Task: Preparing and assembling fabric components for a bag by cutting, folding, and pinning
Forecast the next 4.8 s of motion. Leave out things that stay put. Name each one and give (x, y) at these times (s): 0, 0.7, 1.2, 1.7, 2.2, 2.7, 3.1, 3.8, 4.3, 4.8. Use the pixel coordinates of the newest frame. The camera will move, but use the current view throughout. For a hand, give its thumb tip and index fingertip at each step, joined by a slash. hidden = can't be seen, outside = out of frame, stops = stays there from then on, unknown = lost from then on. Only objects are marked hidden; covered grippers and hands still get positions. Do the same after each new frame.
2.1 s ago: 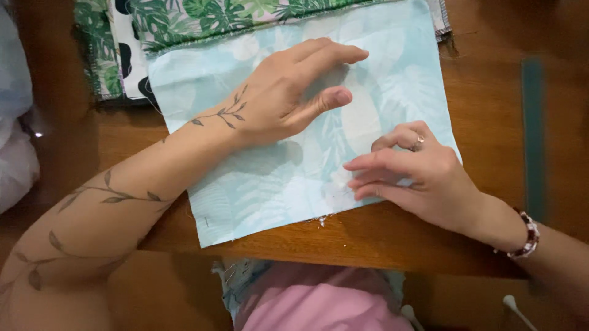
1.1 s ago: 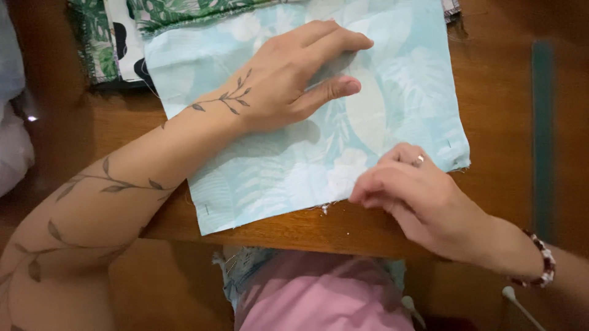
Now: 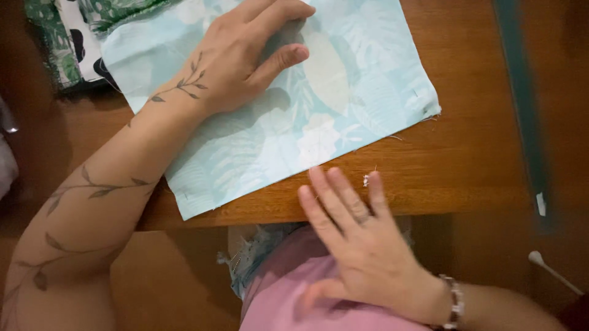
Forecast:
translucent teal ruler: (523, 106) (523, 106) (523, 106) (549, 90) (528, 74) (341, 96) (388, 93) (429, 120) (457, 128) outside
left hand: (304, 51)/(308, 13) (305, 53)/(314, 13) (306, 58)/(317, 10) (436, 239)/(434, 132) (570, 111)/(559, 68) (329, 88)/(345, 83) (367, 111)/(385, 111) (394, 128)/(408, 133) (419, 132)/(431, 119) (515, 160)/(506, 112)
right hand: (303, 306)/(305, 189) (364, 244)/(409, 138) (490, 199)/(557, 126) (578, 200)/outside (546, 207)/(508, 184) outside outside outside outside (556, 124)/outside

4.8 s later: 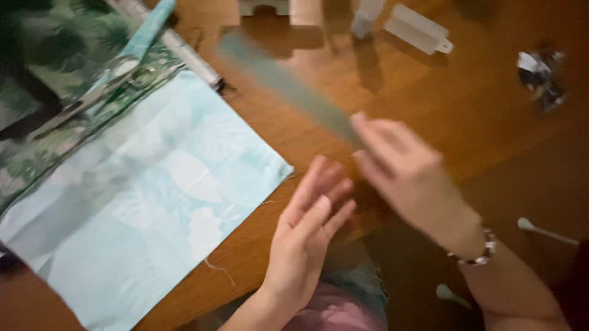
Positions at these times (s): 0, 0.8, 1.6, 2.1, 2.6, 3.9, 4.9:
translucent teal ruler: (308, 101) (384, 60) (402, 73) stops
silver scissors: (97, 92) (97, 92) (97, 92) (121, 66) outside outside hidden
narrow turquoise fabric strip: (133, 51) (133, 51) (133, 51) (133, 51) (133, 51) (142, 48) (220, 170)
left hand: (325, 203)/(323, 162) (217, 292)/(241, 303) (103, 156)/(111, 149) (112, 89)/(103, 75) outside (160, 64)/(123, 57) (229, 193)/(247, 181)
right hand: (360, 157)/(354, 121) (388, 101)/(383, 87) (274, 79)/(271, 83) (323, 77)/(321, 77) (317, 94)/(319, 84) (282, 95)/(283, 90) (226, 101)/(206, 102)

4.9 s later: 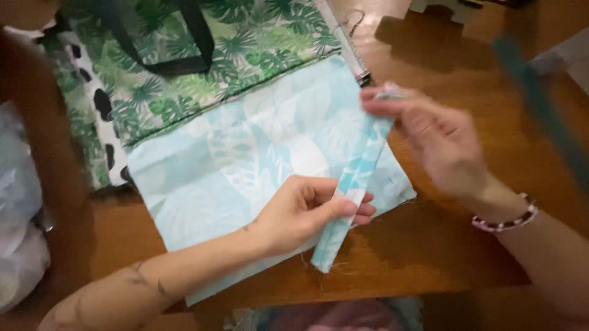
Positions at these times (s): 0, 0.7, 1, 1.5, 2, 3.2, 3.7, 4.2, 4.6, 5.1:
narrow turquoise fabric strip: (354, 179) (331, 164) (311, 149) (331, 199) (361, 196) (371, 166) (359, 154) (341, 186) (330, 183) (352, 204)
left hand: (354, 205)/(368, 196) (333, 181)/(356, 167) (324, 162)/(333, 135) (327, 161)/(336, 140) (341, 193)/(354, 164) (347, 194)/(341, 187) (327, 165)/(325, 141) (348, 188)/(350, 179) (336, 175)/(336, 179) (345, 204)/(343, 207)
right hand: (403, 116)/(370, 107) (369, 152)/(359, 144) (361, 167)/(341, 162) (364, 264)/(339, 247) (364, 199)/(357, 194) (398, 156)/(414, 131) (402, 144)/(406, 122) (363, 183)/(366, 170) (384, 145)/(386, 137) (355, 229)/(338, 169)

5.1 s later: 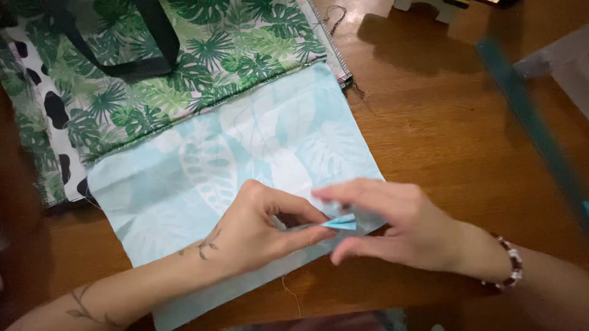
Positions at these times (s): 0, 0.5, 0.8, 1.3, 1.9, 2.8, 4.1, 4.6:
narrow turquoise fabric strip: (339, 223) (337, 200) (465, 52) (457, 61) (436, 72) (325, 130) hidden hidden
bag panel of light blue and green leaf-print fabric: (230, 161) (230, 161) (230, 161) (246, 171) (245, 171) (205, 202) (206, 209) (206, 209)
left hand: (330, 232)/(328, 234) (327, 219)/(327, 215) (332, 174)/(355, 176) (329, 95)/(345, 110) (332, 95)/(336, 106) (317, 160)/(315, 137) (333, 221)/(306, 141) (334, 228)/(308, 136)
right hand: (340, 261)/(322, 196) (375, 189)/(356, 185) (524, 48)/(522, 34) (505, 56)/(514, 49) (482, 67)/(485, 62) (322, 134)/(324, 131) (320, 134)/(319, 128) (329, 126)/(330, 118)

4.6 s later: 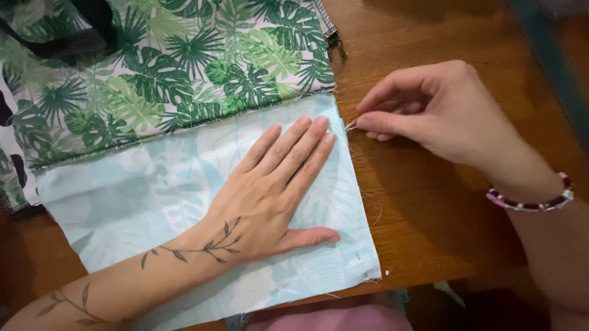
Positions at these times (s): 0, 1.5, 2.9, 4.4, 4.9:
translucent teal ruler: (554, 69) (559, 82) (356, 235) (349, 254) (352, 256)
left hand: (341, 240)/(333, 136) (323, 258)/(331, 144) (315, 221)/(306, 169) (318, 217)/(322, 167) (321, 218)/(323, 166)
right hand: (357, 127)/(360, 117) (563, 141)/outside (373, 315)/(380, 286) (363, 325)/(372, 293) (405, 241)/(404, 224)

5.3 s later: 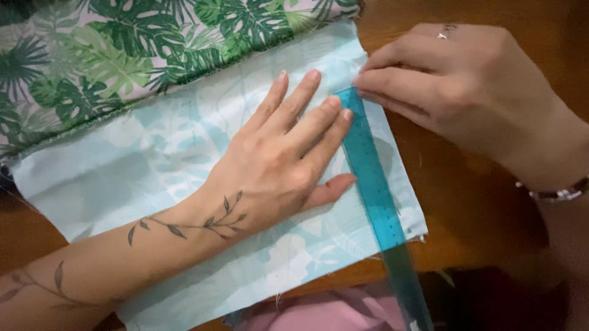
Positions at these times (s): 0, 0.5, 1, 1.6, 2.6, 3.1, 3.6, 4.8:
translucent teal ruler: (383, 213) (381, 203) (383, 210) (386, 205) (382, 202) (385, 197) (389, 211) (577, 95)
left hand: (358, 176)/(348, 116) (362, 172)/(350, 118) (379, 197)/(345, 115) (368, 169)/(345, 100) (363, 163)/(344, 98) (373, 156)/(347, 96) (372, 172)/(350, 101) (339, 139)/(356, 112)

